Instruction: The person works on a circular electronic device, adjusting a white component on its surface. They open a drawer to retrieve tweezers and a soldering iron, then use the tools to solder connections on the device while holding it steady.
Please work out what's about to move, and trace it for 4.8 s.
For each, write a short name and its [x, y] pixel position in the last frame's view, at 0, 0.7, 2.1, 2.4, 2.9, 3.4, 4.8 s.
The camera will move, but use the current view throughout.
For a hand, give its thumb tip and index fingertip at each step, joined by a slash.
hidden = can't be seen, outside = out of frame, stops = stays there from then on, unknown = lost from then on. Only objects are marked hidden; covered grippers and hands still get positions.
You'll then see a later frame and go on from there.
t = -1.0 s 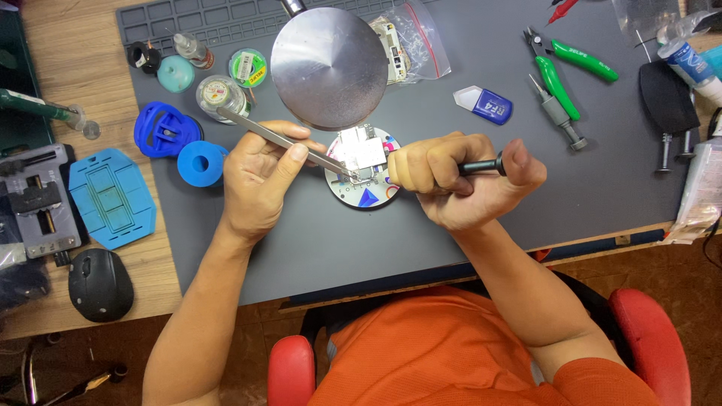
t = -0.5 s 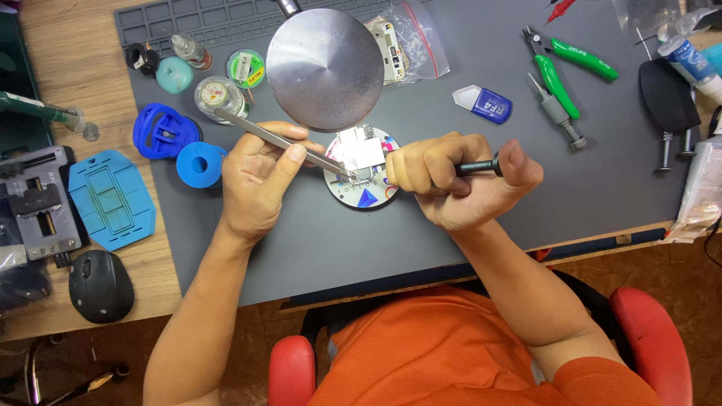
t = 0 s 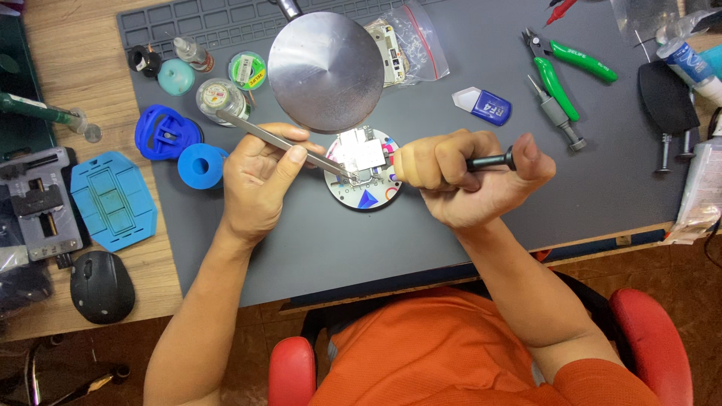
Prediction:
metal tweezers: [287, 144] [285, 143] [335, 165] [630, 219] hidden hidden [526, 256]
flux syringe with black plunger: [465, 165] [476, 155] [481, 95] stops
left hand: [301, 151]/[303, 137] [301, 149]/[303, 135] [350, 164]/[354, 158] [652, 220]/[664, 208] unknown
right hand: [521, 140]/[470, 179] [540, 128]/[477, 171] [567, 101]/[575, 78] outside unknown

